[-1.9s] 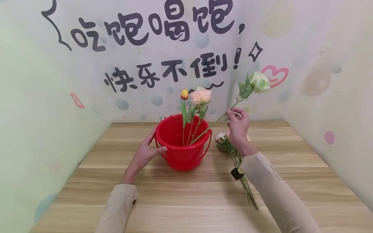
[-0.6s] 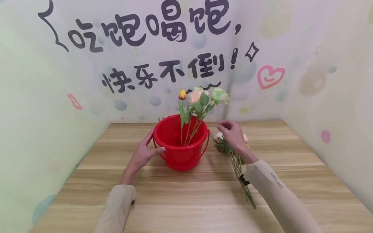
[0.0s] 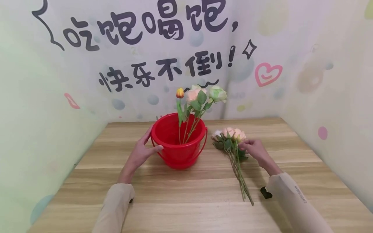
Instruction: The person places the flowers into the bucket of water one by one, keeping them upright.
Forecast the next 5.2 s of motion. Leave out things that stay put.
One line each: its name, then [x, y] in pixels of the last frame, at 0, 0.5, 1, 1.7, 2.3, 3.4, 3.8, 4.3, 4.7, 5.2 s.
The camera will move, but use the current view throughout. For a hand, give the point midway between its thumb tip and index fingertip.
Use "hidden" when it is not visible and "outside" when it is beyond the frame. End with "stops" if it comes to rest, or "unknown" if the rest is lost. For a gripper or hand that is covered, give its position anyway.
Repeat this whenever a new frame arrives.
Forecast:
open peach rose: [239, 135] [239, 135] [239, 136] [240, 135] [246, 130] [256, 107] [254, 99] [246, 90] [245, 84] [246, 84]
right hand: [238, 146] [239, 156] [237, 157] [238, 156] [243, 150] [247, 133] [242, 127] [231, 119] [226, 110] [222, 105]

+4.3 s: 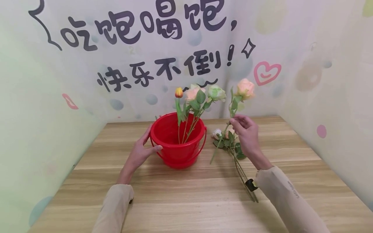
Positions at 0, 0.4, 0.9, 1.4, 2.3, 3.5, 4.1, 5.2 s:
open peach rose: [245, 89] [244, 83] [244, 83] [222, 82] [217, 106] stops
pink rosebud: [230, 132] [230, 132] [230, 132] [230, 132] [230, 132] [230, 132] [231, 134] [239, 122]
right hand: [230, 118] [225, 109] [221, 104] [206, 111] [231, 133] [232, 164] [233, 162] [240, 150]

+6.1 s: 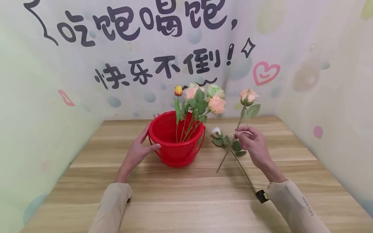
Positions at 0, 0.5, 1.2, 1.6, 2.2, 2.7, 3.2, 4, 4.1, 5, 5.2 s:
pink rosebud: [248, 97] [251, 89] [259, 83] [249, 82] [227, 85] [219, 86] [208, 98] stops
right hand: [235, 132] [232, 124] [229, 109] [218, 112] [205, 119] [200, 122] [203, 126] [236, 152] [237, 154] [234, 160] [234, 160]

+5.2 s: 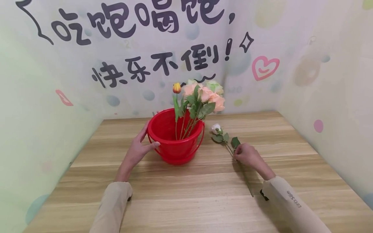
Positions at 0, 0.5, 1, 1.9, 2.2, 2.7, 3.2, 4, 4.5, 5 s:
white rose: [216, 129] [226, 120] [250, 103] [252, 85] [255, 76] [259, 64] [265, 66] [214, 67] [199, 73] [186, 86]
right hand: [234, 157] [238, 152] [241, 143] [236, 132] [232, 124] [225, 113] [220, 104] [196, 115] [191, 120] [198, 125]

